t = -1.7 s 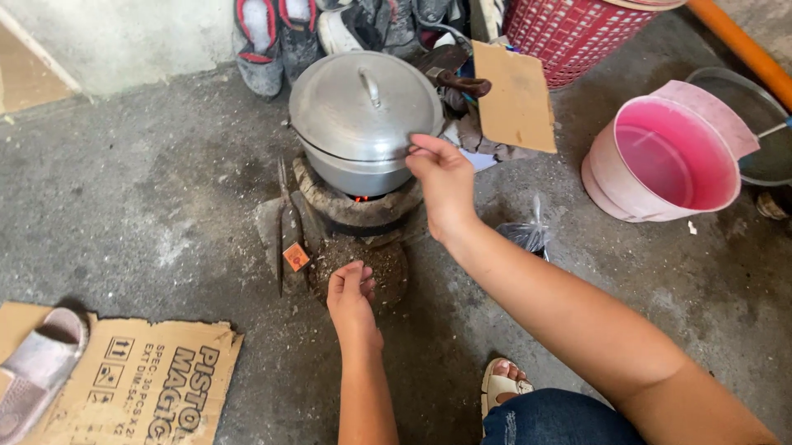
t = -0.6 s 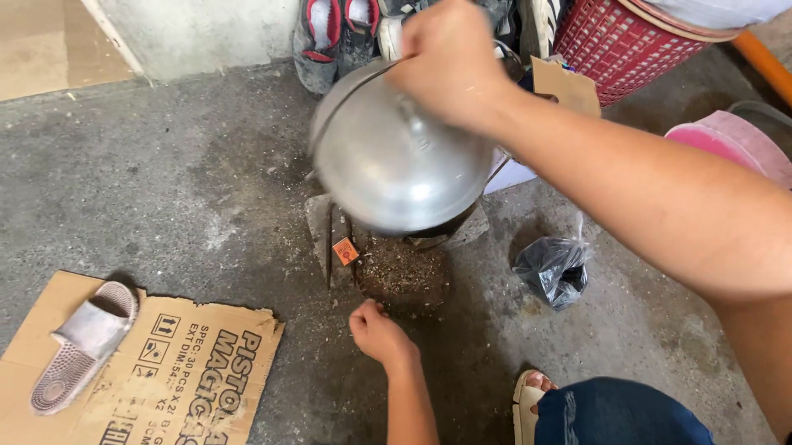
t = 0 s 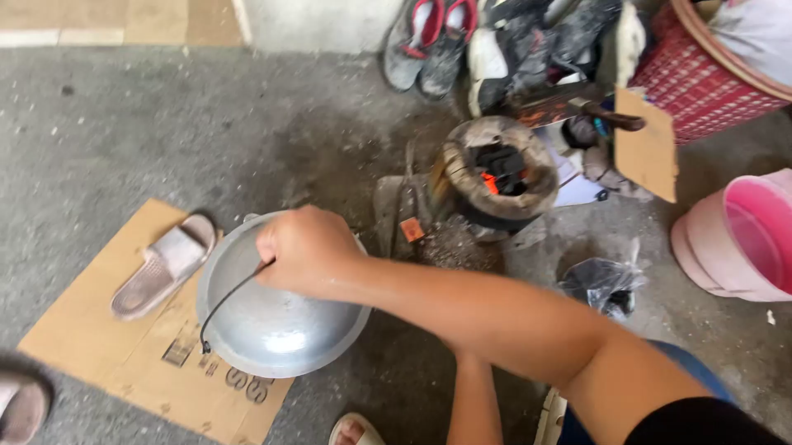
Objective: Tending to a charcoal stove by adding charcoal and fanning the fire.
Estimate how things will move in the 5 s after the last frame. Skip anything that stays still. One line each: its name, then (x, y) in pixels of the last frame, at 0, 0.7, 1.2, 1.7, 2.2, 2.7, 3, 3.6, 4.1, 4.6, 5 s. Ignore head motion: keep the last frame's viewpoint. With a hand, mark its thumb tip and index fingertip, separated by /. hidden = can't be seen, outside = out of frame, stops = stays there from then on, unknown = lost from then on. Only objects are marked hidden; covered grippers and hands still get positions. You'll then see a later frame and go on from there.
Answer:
aluminium pot with lid and wire handle: (285, 297) (277, 332) (290, 336) (288, 327) stops
small orange matchbox: (412, 229) (412, 229) (412, 229) (447, 249) (492, 274) (538, 235) stops
metal tongs: (407, 198) (407, 198) (407, 198) (407, 198) (407, 198) (405, 198) (400, 188) (397, 121) (534, 135) (599, 180) (548, 192)
left hand: (448, 300)/(451, 306) (435, 297)/(439, 300) (423, 301)/(426, 304) (398, 293)/(401, 295) (384, 251)/(366, 251) (376, 239)/(372, 250) (367, 239)/(371, 253) (367, 252)/(376, 261) (486, 262)/(489, 275) (571, 270)/(563, 277) (570, 283)/(552, 278)
right hand: (270, 277)/(275, 265) (251, 347)/(258, 340) (275, 358)/(283, 351) (414, 241)/(403, 225) (484, 293)/(483, 276) (529, 243)/(533, 239) (534, 247)/(544, 231) (503, 195)/(507, 155) (548, 203)/(563, 148) (567, 225)/(577, 197) (579, 250)/(595, 208)

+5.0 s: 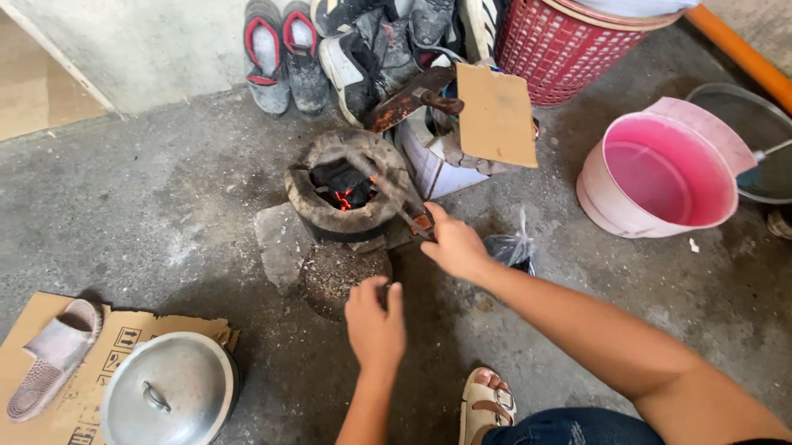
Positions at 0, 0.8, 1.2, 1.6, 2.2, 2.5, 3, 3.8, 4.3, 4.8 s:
metal tongs: (390, 192) (381, 193) (381, 179) (367, 180) (372, 191) (407, 167) (378, 197) (380, 198) (453, 259) (443, 263)
left hand: (398, 285)/(385, 283) (375, 279)/(372, 285) (354, 287)/(353, 287) (318, 299)/(315, 296) (329, 299)/(328, 295) (322, 302)/(320, 299) (325, 297)/(324, 294) (344, 294)/(344, 292) (412, 298)/(413, 303) (431, 306)/(427, 308)
right hand: (425, 243)/(432, 197) (407, 225)/(408, 187) (413, 215)/(412, 178) (395, 214)/(392, 175) (403, 218)/(403, 182) (415, 213)/(415, 173) (413, 229)/(412, 189) (423, 234)/(416, 192) (460, 303)/(476, 269) (446, 309)/(462, 276)

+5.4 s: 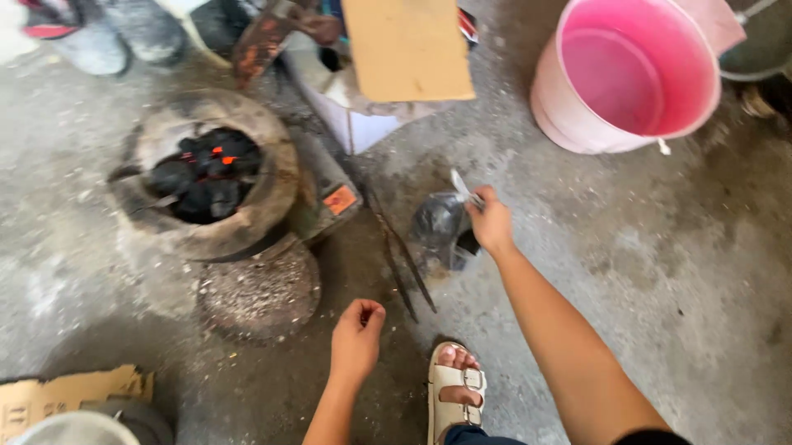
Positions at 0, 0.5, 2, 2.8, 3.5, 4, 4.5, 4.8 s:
plastic bag of charcoal: (445, 229) (415, 218) (79, 61) (77, 56) (92, 59) (82, 63) (29, 72) (45, 68)
left hand: (379, 310)/(376, 311) (339, 325)/(341, 320) (73, 99)/outside (66, 95)/outside (79, 85)/outside (65, 82)/outside (10, 87)/outside (22, 81)/outside
right hand: (464, 205)/(476, 193) (437, 195)/(443, 178) (166, 88)/(177, 65) (182, 65)/(184, 43) (158, 81)/outside (146, 77)/(109, 1) (105, 90)/(60, 3) (118, 78)/outside

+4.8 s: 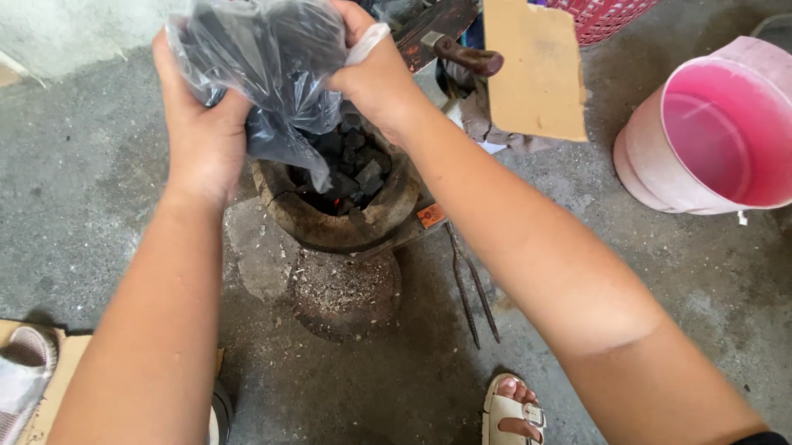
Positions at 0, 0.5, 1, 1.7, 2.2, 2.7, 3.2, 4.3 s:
metal tongs: (465, 272) (465, 272) (465, 272) (465, 272) (465, 266) (469, 267) (488, 260) (368, 207)
plastic bag of charcoal: (260, 67) (367, 150) (524, 256) (500, 210) stops
left hand: (254, 75)/(193, 25) (348, 157)/(365, 151) (486, 258)/(506, 252) (427, 310)/(432, 316) (344, 195)/(336, 181) (297, 192)/(316, 178) (265, 234)/(281, 216) (354, 290)/(351, 281)
right hand: (316, 83)/(302, 9) (399, 64)/(378, 23) (560, 212)/(542, 207) (506, 244)/(512, 215) (459, 327)/(483, 289) (468, 319)/(492, 294) (517, 337)/(521, 291) (429, 272)/(433, 217)

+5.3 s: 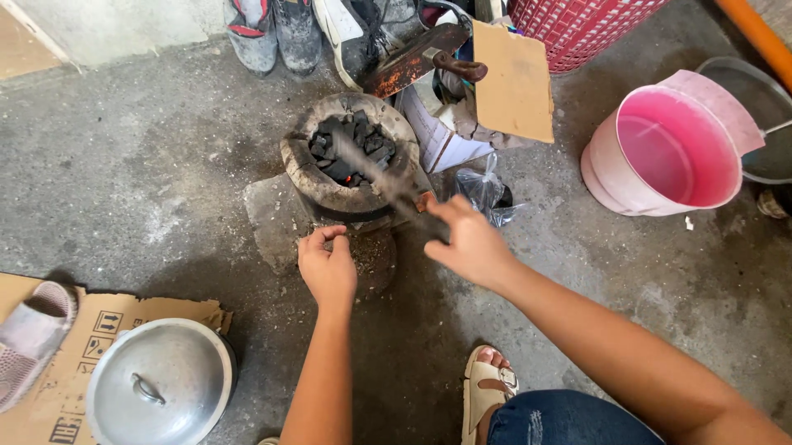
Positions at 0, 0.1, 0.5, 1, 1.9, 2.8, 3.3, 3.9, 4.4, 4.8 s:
aluminium pot with lid and wire handle: (162, 383) (162, 383) (162, 383) (162, 383) (162, 383) (162, 383) (162, 383) (162, 383) (141, 399) (160, 392)
metal tongs: (390, 185) (388, 195) (372, 197) (416, 186) (479, 225) (452, 260) stops
left hand: (339, 237)/(340, 231) (338, 238)/(339, 231) (338, 239)/(341, 232) (355, 237)/(358, 230) (407, 267)/(405, 263) (388, 272)/(385, 267) outside (47, 423)/(47, 424) (29, 440)/(14, 436) outside
right hand: (434, 245)/(435, 203) (429, 248)/(429, 206) (422, 256)/(422, 213) (449, 234)/(452, 199) (482, 278)/(497, 250) (428, 290)/(432, 261) (234, 366)/(229, 337) (240, 375)/(238, 349) (120, 388)/(126, 381) (107, 393)/(133, 383)

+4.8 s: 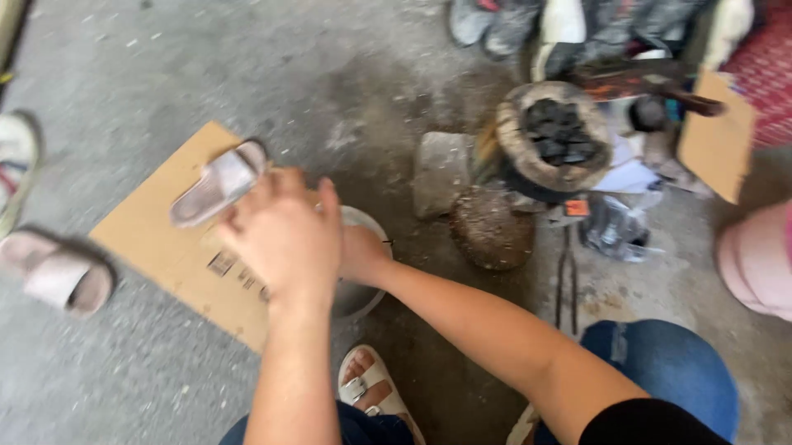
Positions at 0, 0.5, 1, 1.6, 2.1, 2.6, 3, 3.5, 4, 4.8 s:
aluminium pot with lid and wire handle: (340, 262) (495, 186) (631, 104) (617, 94) (613, 94) (624, 89) (613, 89) (622, 97) (623, 88) (621, 85)
left hand: (319, 190)/(291, 180) (340, 142)/(342, 147) (530, 131)/(527, 135) (550, 132)/(546, 133) (555, 139)/(551, 138) (561, 147)/(557, 147) (561, 152)/(556, 149) (564, 156)/(560, 152) (577, 167)/(582, 136) (567, 156)/(583, 115)
right hand: (321, 242)/(334, 245) (519, 136)/(540, 138) (696, 29)/(711, 42) (677, 30)/(689, 45) (670, 33)/(681, 46) outside/(698, 36) (655, 10)/(685, 39) (678, 10)/(689, 42) (664, 23)/(698, 56) (651, 18)/(680, 50)

